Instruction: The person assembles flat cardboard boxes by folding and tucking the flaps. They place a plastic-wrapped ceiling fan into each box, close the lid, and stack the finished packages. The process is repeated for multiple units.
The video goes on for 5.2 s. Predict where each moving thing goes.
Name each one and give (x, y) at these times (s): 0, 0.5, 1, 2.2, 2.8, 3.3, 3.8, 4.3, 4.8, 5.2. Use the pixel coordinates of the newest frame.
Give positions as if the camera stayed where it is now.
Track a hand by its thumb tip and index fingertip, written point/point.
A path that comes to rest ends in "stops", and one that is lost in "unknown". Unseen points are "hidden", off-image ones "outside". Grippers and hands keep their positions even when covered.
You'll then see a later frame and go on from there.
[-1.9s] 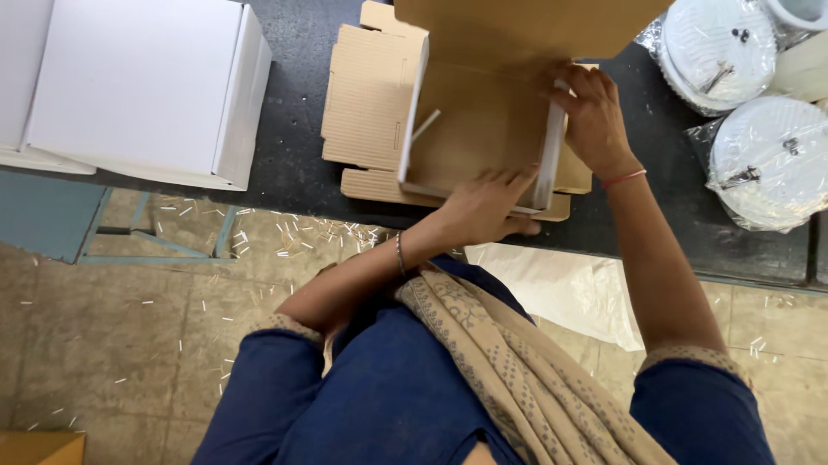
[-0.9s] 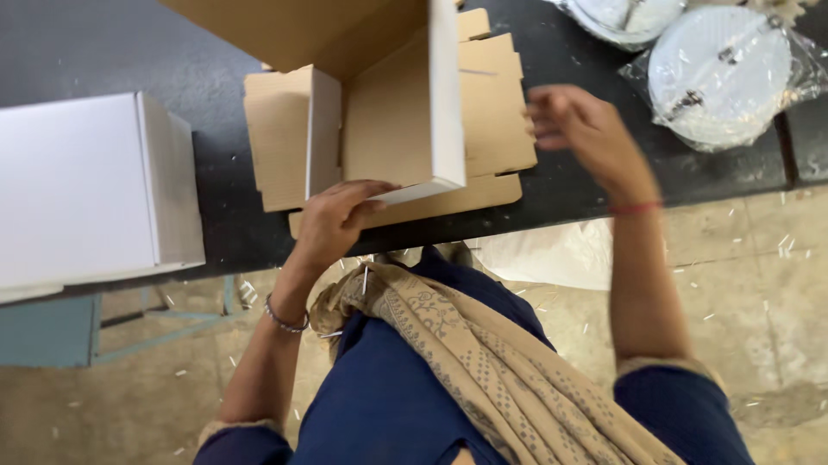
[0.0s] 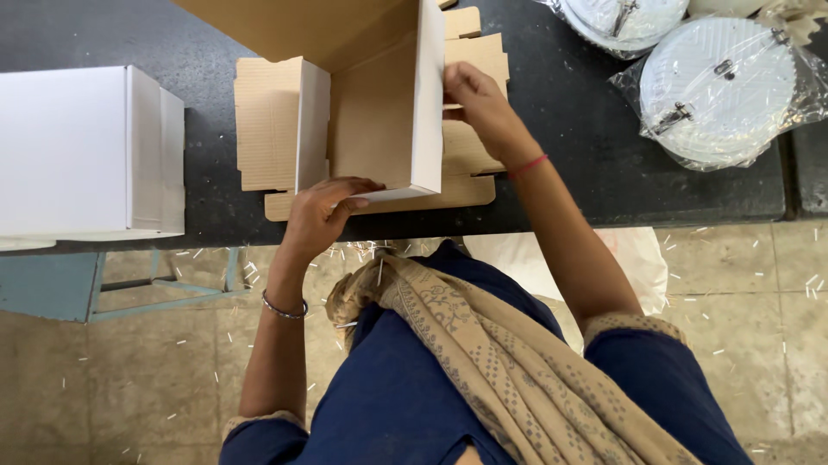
plastic-wrapped round white fan unit: (624, 13) (624, 13) (624, 13) (564, 31) (373, 107) (376, 109) stops
left hand: (362, 198)/(371, 188) (362, 196)/(372, 184) (374, 181)/(385, 172) (391, 181)/(389, 163) (322, 194)/(321, 184) (290, 185)/(291, 177) (272, 155)/(272, 145) (269, 145)/(269, 134) (309, 183)/(308, 171) (323, 175)/(322, 165)
right hand: (455, 66)/(438, 79) (446, 172)/(435, 150) (561, 80)/(580, 43) (608, 90)/(632, 35) (393, 167)/(374, 126) (384, 159)/(386, 143) (405, 150)/(404, 133) (629, 98)/(628, 87) outside outside

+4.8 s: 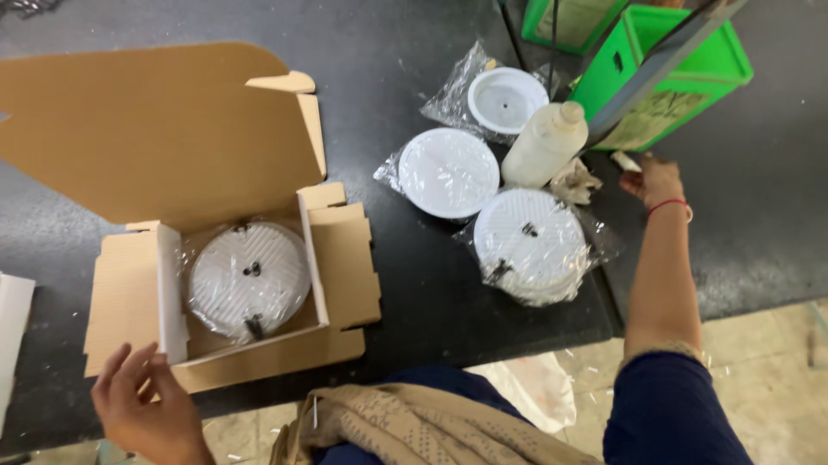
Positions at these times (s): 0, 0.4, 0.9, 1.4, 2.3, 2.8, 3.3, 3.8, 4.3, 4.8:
white cardboard box with brown interior: (243, 278) (243, 278) (243, 278) (243, 278) (243, 278) (243, 278) (258, 265) (261, 271) (260, 264) (180, 219)
knife with white handle: (633, 165) (629, 164) (631, 128) (622, 109) (631, 112) hidden hidden hidden hidden hidden
left hand: (156, 362)/(154, 351) (174, 351)/(172, 341) (167, 322)/(163, 322) (183, 318)/(177, 312) (142, 335)/(138, 319) (87, 198)/(16, 191) unknown
right hand: (643, 147)/(638, 154) (619, 151)/(623, 163) (595, 130)/(614, 118) (594, 125)/(605, 112) (656, 146)/(652, 138) (364, 165)/(365, 149) (303, 152)/(299, 130) (329, 274)/(310, 255) (321, 331)/(305, 272) (261, 187)/(278, 152)

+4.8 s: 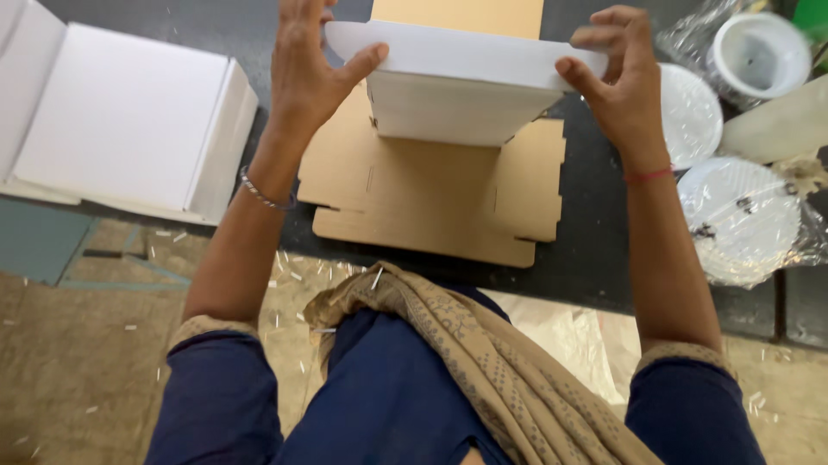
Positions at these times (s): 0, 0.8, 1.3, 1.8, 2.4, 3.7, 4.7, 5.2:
white cardboard box with brown interior: (459, 80) (464, 66) (462, 64) (461, 86) (295, 140) (96, 110) stops
brown die-cut cardboard box blank with white underside: (433, 168) (433, 168) (433, 168) (433, 168) (433, 168) (433, 168) (454, 152) (461, 151)
left hand: (384, 53)/outside outside (397, 18)/outside (404, 85)/(379, 51) (250, 242)/(227, 193) (209, 182)/(174, 148) (333, 206)/(305, 188) (407, 210)/(392, 171)
right hand: (559, 70)/(587, 38) (586, 31)/(588, 2) (581, 55)/(591, 28) (622, 74)/(588, 77) (428, 137)/(407, 123) (441, 197)/(450, 174) (567, 205)/(567, 193) (515, 198)/(529, 177)

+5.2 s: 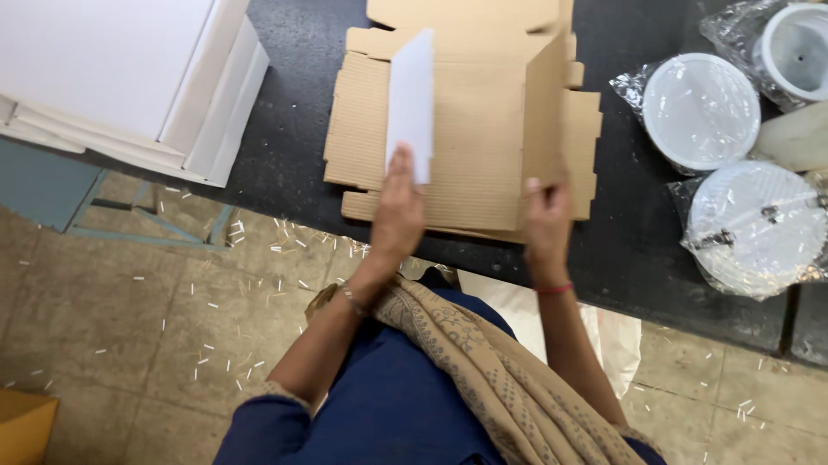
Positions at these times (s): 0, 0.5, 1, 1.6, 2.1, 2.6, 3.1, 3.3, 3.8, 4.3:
brown die-cut cardboard box blank with white underside: (476, 129) (466, 130) (462, 131) (457, 134) (463, 133) (454, 131) (455, 137) (456, 143) (458, 128) (457, 141)
left hand: (415, 186)/(403, 145) (421, 134)/(413, 117) (408, 67)/(394, 39) (428, 55)/(425, 57) (403, 12)/(409, 39) (303, 171)/(325, 174) (408, 224)/(407, 194) (404, 208)/(400, 181) (318, 78)/(336, 67) (368, 21)/(408, 44)
right hand: (528, 183)/(544, 163) (525, 131)/(509, 127) (531, 85)/(561, 70) (503, 73)/(504, 74) (539, 16)/(513, 53) (632, 180)/(598, 187) (466, 258)/(470, 234) (446, 247)/(442, 217) (474, 206)/(457, 199) (471, 211)/(457, 204)

